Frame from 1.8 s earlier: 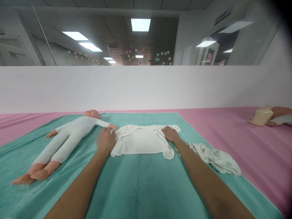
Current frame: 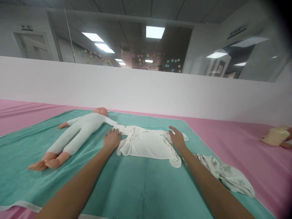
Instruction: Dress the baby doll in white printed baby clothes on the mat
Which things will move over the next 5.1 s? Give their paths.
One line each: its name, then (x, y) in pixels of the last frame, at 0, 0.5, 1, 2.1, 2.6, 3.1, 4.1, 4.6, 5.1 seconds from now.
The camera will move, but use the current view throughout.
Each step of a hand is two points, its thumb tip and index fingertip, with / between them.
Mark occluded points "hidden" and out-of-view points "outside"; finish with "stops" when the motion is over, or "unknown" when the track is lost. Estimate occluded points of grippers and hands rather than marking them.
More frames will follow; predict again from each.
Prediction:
baby doll with white cloth body: (89, 125) (84, 124) (82, 118) (157, 135) (153, 134) stops
white printed baby shirt: (148, 144) (139, 143) (139, 143) (139, 143) (139, 143) (128, 143) (172, 149) (173, 149) (173, 153)
left hand: (119, 132)/(118, 130) (76, 122)/(78, 126) (73, 121)/(77, 122) (156, 143)/(151, 137) (141, 137)/(141, 137) (143, 144)/(143, 143) (142, 143)/(141, 139) (143, 144)/(142, 140) (140, 140)/(140, 137)
right hand: (169, 131)/(167, 128) (92, 126)/(94, 124) (85, 121)/(92, 115) (167, 142)/(164, 134) (163, 139)/(161, 136) (163, 138)/(159, 136) unknown

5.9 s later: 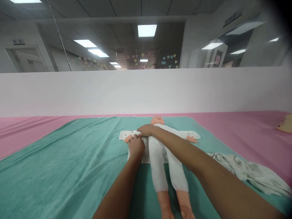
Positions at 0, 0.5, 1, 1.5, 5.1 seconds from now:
baby doll with white cloth body: (157, 137) (162, 139) (167, 142) (172, 142) (158, 137)
white printed baby shirt: (146, 152) (146, 151) (147, 150) (147, 150) (180, 153)
left hand: (142, 140)/(141, 138) (139, 135)/(140, 136) (133, 134)/(134, 132) (131, 131)/(132, 132) (179, 137)/(180, 135)
right hand: (139, 136)/(140, 133) (142, 128)/(143, 127) (144, 134)/(144, 133) (150, 132)/(151, 132) (174, 150)/(169, 140)

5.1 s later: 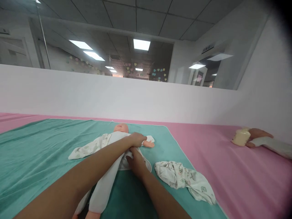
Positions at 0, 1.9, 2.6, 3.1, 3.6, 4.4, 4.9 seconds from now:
white printed baby shirt: (124, 159) (116, 145) (117, 143) (123, 141) (122, 138) stops
white printed baby pants: (185, 179) (185, 179) (185, 179) (185, 179) (185, 179) (175, 182) (66, 184)
left hand: (141, 144)/(143, 142) (121, 132)/(120, 132) (107, 145)/(111, 143) (111, 150)/(114, 149) (113, 154)/(117, 150) (113, 152)/(115, 148) unknown
right hand: (128, 157)/(126, 146) (127, 145)/(119, 136) (124, 152)/(126, 145) (139, 155)/(139, 150) (128, 158)/(135, 146) (166, 175)/(168, 177) (110, 134)/(110, 129)

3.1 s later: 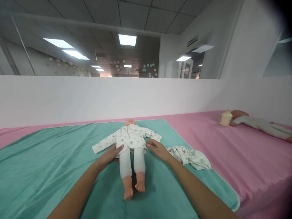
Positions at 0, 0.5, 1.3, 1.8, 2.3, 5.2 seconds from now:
white printed baby pants: (189, 157) (189, 157) (184, 158) (108, 170) (122, 175) (127, 171)
right hand: (149, 146)/(147, 142) (140, 150)/(142, 139) (175, 156)/(176, 157) (128, 130)/(125, 126) (141, 142)/(138, 140) (144, 137)/(137, 135)

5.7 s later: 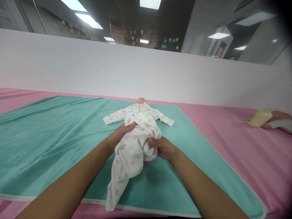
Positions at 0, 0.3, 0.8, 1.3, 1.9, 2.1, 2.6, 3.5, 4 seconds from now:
white printed baby pants: (133, 151) (144, 147) (139, 147) (135, 148) (135, 167) (136, 165) (141, 163) (146, 165) (146, 167)
left hand: (136, 124)/(145, 124) (137, 136)/(146, 128) (142, 138)/(149, 134) (134, 130)/(143, 127) (148, 133)/(147, 138) (149, 137)/(139, 143) (148, 140)/(145, 139) (162, 155)/(163, 132) (154, 160)/(166, 138)
right hand: (148, 137)/(139, 137) (161, 121)/(145, 126) (154, 129)/(146, 139) (142, 147)/(138, 140) (146, 164)/(137, 158) (147, 163)/(145, 162) (149, 149)/(147, 141) (155, 148)/(156, 134) (155, 142)/(155, 133)

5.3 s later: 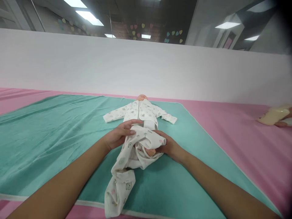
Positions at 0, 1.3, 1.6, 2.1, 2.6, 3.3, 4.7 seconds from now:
white printed baby pants: (136, 152) (136, 150) (136, 151) (140, 152) (139, 147) (136, 149) (144, 147)
left hand: (136, 132)/(142, 122) (139, 128)/(140, 122) (137, 128)/(139, 124) (144, 139)/(143, 139) (137, 126)/(137, 126) (134, 120)/(142, 123) (138, 124)/(143, 121)
right hand: (154, 150)/(150, 132) (148, 126)/(146, 125) (140, 132)/(141, 133) (147, 127)/(148, 126) unknown

